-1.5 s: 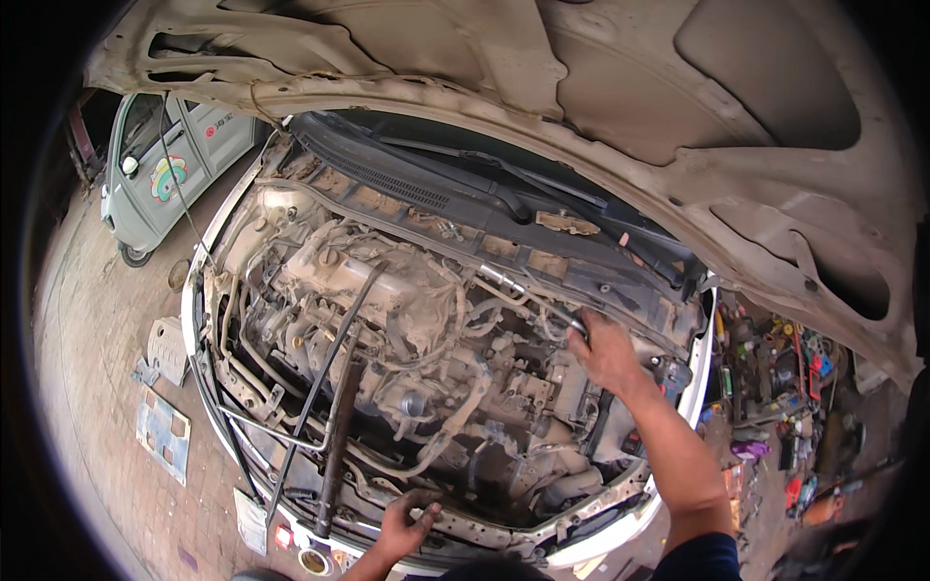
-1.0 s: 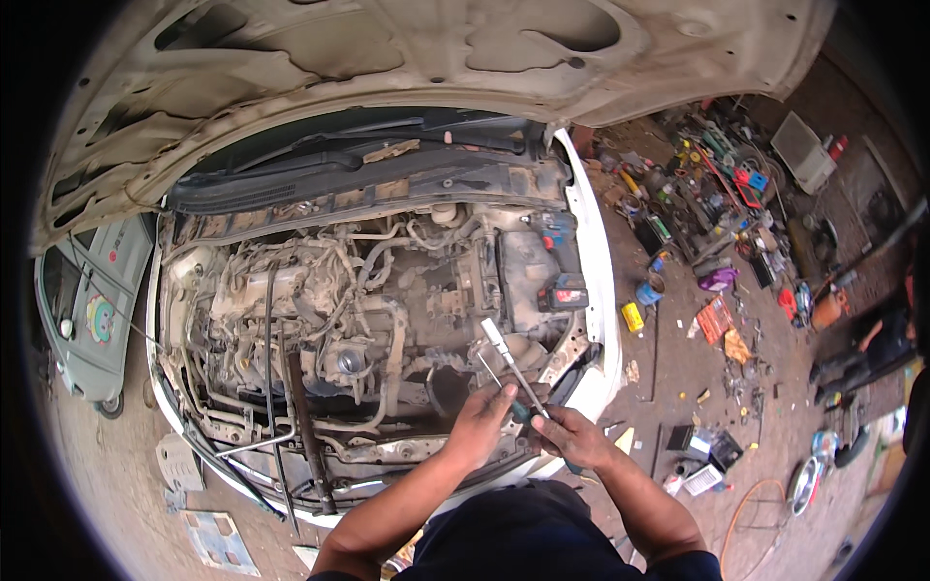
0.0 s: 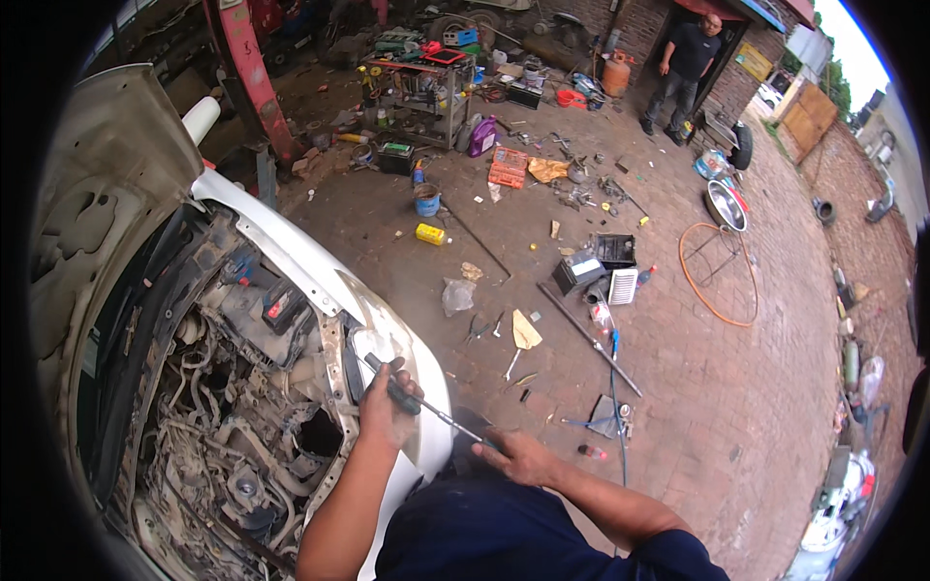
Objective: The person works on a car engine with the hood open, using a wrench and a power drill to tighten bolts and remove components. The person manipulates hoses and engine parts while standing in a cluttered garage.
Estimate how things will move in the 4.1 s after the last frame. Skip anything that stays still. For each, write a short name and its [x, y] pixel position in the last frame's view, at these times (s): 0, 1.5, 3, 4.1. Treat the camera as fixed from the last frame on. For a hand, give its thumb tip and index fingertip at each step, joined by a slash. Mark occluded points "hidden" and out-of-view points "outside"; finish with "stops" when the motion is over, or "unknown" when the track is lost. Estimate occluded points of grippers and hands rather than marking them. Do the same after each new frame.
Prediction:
large ratchet wrench with socket: [462, 428] [511, 413] [530, 427] hidden
small green-handled ratchet: [395, 388] hidden [491, 353] [491, 353]
left hand: [380, 364]/[397, 364] [439, 422]/[439, 414] [370, 467]/[372, 462] [358, 470]/[364, 470]
right hand: [476, 449]/[483, 441] [503, 425]/[506, 430] [522, 428]/[521, 435] [528, 431]/[530, 444]

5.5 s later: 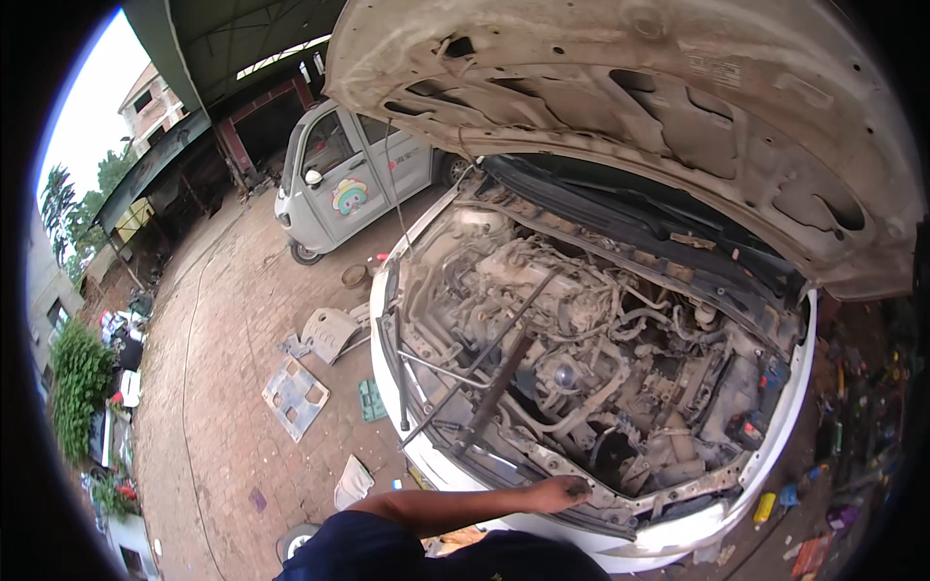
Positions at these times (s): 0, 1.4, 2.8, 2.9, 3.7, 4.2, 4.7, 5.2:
chrome L-shaped socket wrench: [440, 370] [446, 361] hidden hidden [683, 544] [677, 527] [716, 533] outside
long chrome socket bar: hidden hidden [824, 537] hidden [807, 558] [815, 520] [834, 522] outside
left hand: [588, 496]/[586, 495] [429, 350]/[449, 353] [634, 362]/[628, 381] [611, 368]/[608, 370] [627, 539]/[618, 529] [622, 537]/[616, 526] [677, 553]/[671, 543] [613, 558]/[604, 549]
right hand: [703, 578]/[703, 578] [723, 522]/[729, 517] [818, 542]/[800, 523] unknown

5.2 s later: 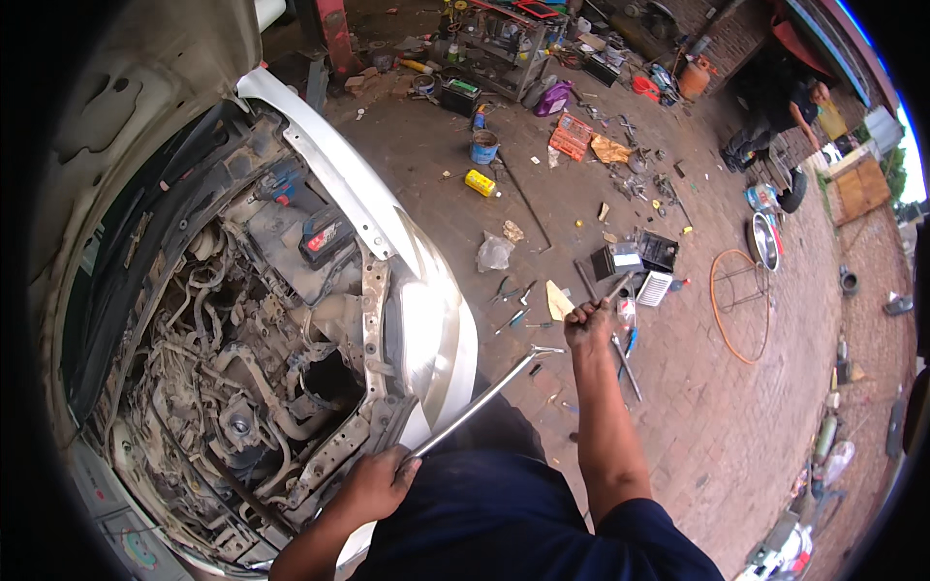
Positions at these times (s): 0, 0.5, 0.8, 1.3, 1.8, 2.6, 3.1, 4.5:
chrome L-shaped socket wrench: [468, 411] [509, 344] [557, 397] [540, 419] [541, 429] [553, 421] hidden [548, 399]
long chrome socket bar: [607, 299] [559, 382] [554, 392] [546, 422] [547, 432] [562, 419] hidden [556, 395]
long thin black rod: [196, 472] [196, 472] [196, 472] [196, 472] [196, 472] [196, 472] [196, 472] [223, 514]
left hand: [418, 463]/[408, 465] [495, 383]/[488, 379] [538, 434]/[537, 412] [415, 417]/[414, 409] [426, 436]/[424, 427] [427, 442]/[425, 433] [358, 497]/[346, 486] [261, 542]/[267, 551]
right hand: [608, 295]/[594, 304] [542, 382]/[519, 393] [528, 404]/[518, 409] [538, 427]/[533, 431] [538, 436]/[533, 440] [551, 429]/[549, 433] [558, 379]/[558, 383] [547, 410]/[548, 415]

